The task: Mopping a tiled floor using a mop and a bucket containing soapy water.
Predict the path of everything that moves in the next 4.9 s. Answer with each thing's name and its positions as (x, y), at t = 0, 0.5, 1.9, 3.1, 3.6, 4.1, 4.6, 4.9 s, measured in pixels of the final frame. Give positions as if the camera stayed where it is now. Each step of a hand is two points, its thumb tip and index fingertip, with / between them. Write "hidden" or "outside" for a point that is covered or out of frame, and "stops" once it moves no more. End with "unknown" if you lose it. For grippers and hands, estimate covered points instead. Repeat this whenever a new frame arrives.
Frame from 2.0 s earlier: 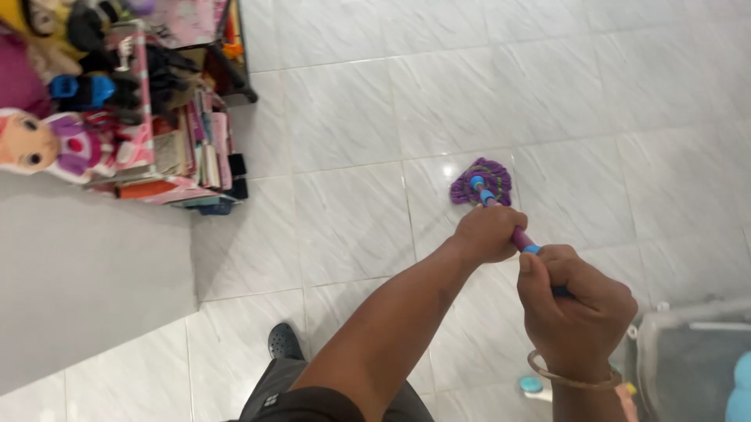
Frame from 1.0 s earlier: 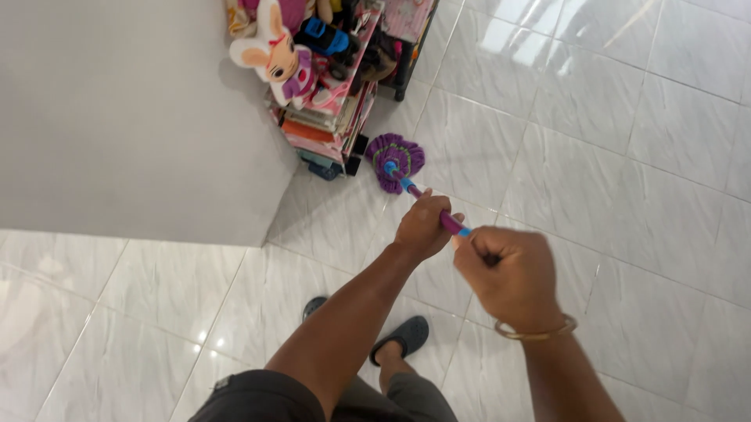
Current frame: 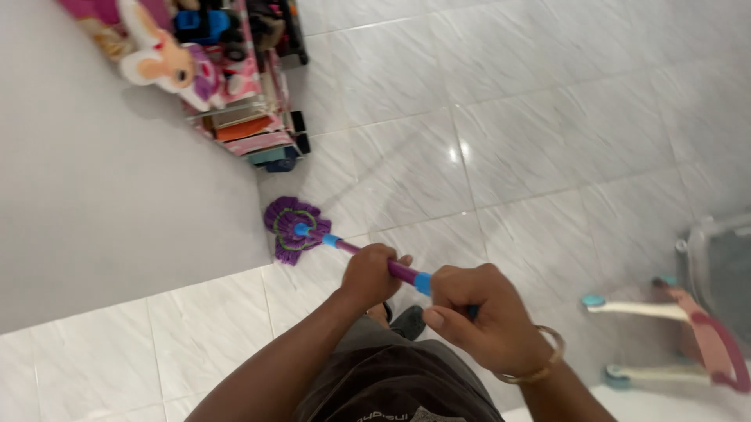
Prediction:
purple string mop with purple and blue handle: (347, 246) (530, 271) (494, 277) (499, 242) (433, 270) (382, 282) (469, 244) (427, 260)
left hand: (409, 260)/(387, 273) (567, 318)/(557, 314) (534, 317)/(527, 309) (527, 284)/(534, 263) (499, 289)/(486, 287) (452, 306)/(444, 298) (514, 277)/(507, 273) (494, 278)/(487, 280)
right hand: (427, 315)/(463, 324) (566, 387)/(596, 408) (572, 351)/(580, 396) (521, 312)/(531, 341) (574, 293)/(576, 339) (524, 325)/(527, 365) (503, 315)/(514, 346) (547, 297)/(553, 349)

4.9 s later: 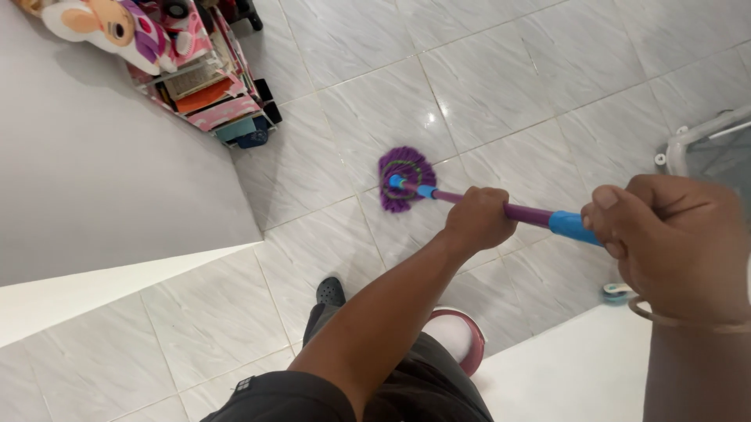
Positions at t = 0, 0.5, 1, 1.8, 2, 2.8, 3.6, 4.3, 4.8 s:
purple string mop with purple and blue handle: (446, 197) (435, 196) (471, 183) (471, 182) (452, 190) (467, 183) (425, 229) (422, 234) (414, 238)
left hand: (510, 211)/(503, 214) (495, 211)/(489, 212) (530, 209)/(524, 205) (521, 212)/(515, 206) (524, 203)/(516, 203) (533, 204)/(526, 202) (461, 271)/(452, 271) (459, 274)/(451, 272) (449, 277)/(443, 276)
right hand: (601, 184)/(615, 237) (545, 225)/(561, 252) (590, 200)/(605, 235) (545, 217)/(556, 241) (621, 174)/(643, 218) (606, 185)/(618, 223) (456, 348)/(462, 327) (460, 351)/(464, 347) (445, 355)/(450, 348)

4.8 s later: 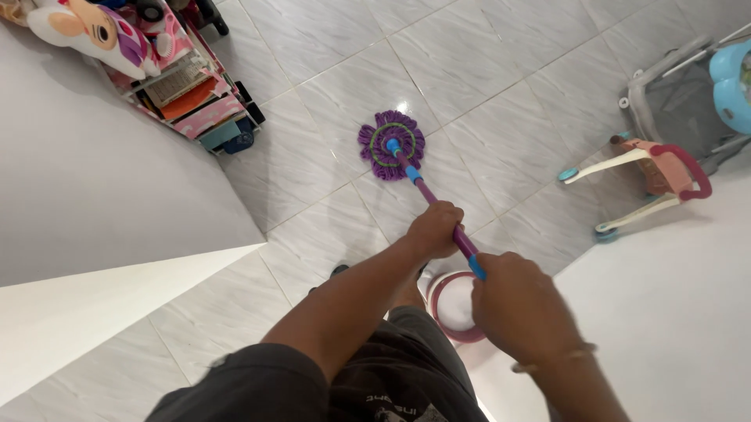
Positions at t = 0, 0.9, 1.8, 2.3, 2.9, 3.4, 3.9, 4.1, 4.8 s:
purple string mop with purple and blue handle: (425, 191) (435, 181) (439, 185) (314, 249) (461, 199) (491, 179) (374, 238) (330, 274) (449, 275)
left hand: (461, 228)/(455, 229) (467, 219)/(459, 217) (503, 203)/(485, 207) (389, 234)/(378, 240) (512, 221)/(505, 223) (539, 203)/(523, 204) (442, 232)/(432, 234) (402, 253)/(391, 259) (497, 299)/(487, 293)
right hand: (478, 280)/(480, 275) (476, 273)/(482, 268) (532, 234)/(535, 221) (440, 242)/(434, 227) (587, 252)/(586, 255) (571, 236)/(575, 235) (495, 252)/(497, 233) (442, 271)/(445, 249) (564, 350)/(580, 366)

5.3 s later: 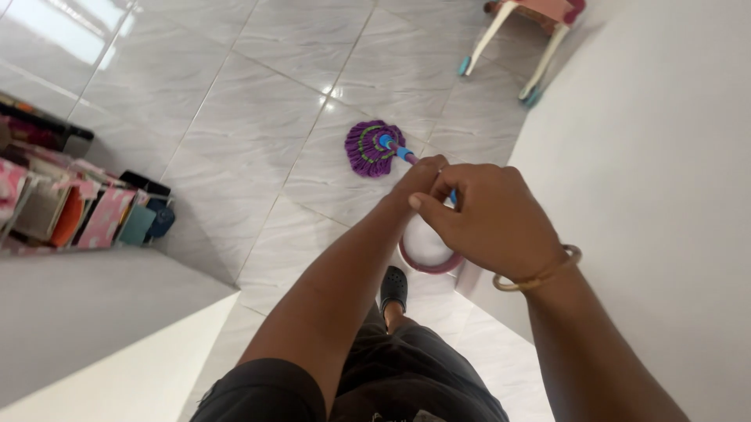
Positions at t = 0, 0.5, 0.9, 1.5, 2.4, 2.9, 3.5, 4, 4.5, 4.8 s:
purple string mop with purple and blue handle: (413, 161) (438, 191) (451, 209) (463, 227) (469, 226) (472, 217) (468, 214) (466, 203) (460, 195) (460, 195)
left hand: (451, 179)/(446, 173) (499, 219)/(502, 195) (497, 237)/(491, 235) (515, 252)/(500, 248) (513, 258)/(497, 254) (508, 258)/(495, 252) (502, 257)/(486, 253) (501, 251)/(490, 246) (494, 238)/(478, 234) (493, 238)/(481, 235)
right hand: (418, 202)/(437, 206) (470, 193)/(482, 204) (520, 215)/(522, 228) (586, 231)/(572, 249) (578, 242)/(565, 254) (581, 251)/(569, 265) (571, 247)/(556, 265) (562, 235)/(547, 251) (553, 213)/(541, 231) (549, 213)/(537, 230)

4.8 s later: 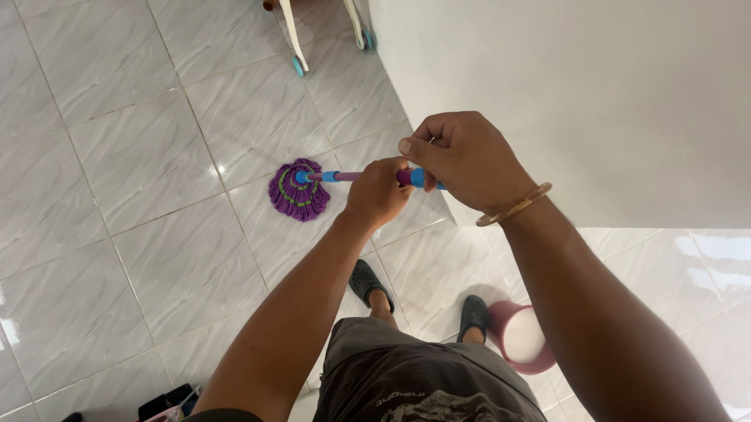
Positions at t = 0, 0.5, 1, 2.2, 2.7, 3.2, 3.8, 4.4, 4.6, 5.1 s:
purple string mop with purple and blue handle: (346, 177) (354, 183) (433, 244) (488, 275) (613, 352) outside outside outside outside outside
left hand: (411, 178)/(401, 184) (405, 193)/(395, 183) (454, 237)/(445, 239) (515, 274)/(484, 278) (605, 331)/(575, 318) outside outside outside outside outside
right hand: (404, 144)/(413, 162) (416, 171)/(420, 184) (526, 292)/(525, 296) (686, 393)/(647, 390) outside outside unknown

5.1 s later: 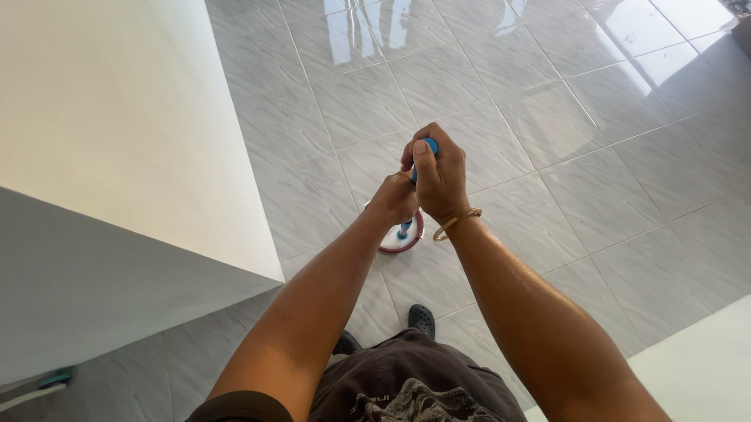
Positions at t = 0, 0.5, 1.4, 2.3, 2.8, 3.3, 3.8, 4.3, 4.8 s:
purple string mop with purple and blue handle: (410, 209) (423, 198) (403, 203) (406, 198) (405, 191) (403, 198) (397, 198) (404, 205) (397, 211)
left hand: (418, 191)/(425, 184) (483, 137)/(470, 144) (424, 187)/(421, 169) (426, 168)/(415, 156) (430, 164)/(414, 145) (428, 170)/(412, 147) (421, 171)/(409, 149) (422, 176)/(404, 148) (422, 183)/(405, 160)
right hand: (422, 143)/(413, 151) (528, 22)/(488, 54) (420, 137)/(412, 149) (409, 121)/(428, 132) (439, 71)/(456, 68) (418, 114)/(428, 112) (402, 133)/(428, 133) (450, 89)/(457, 77) (403, 142)/(436, 140)

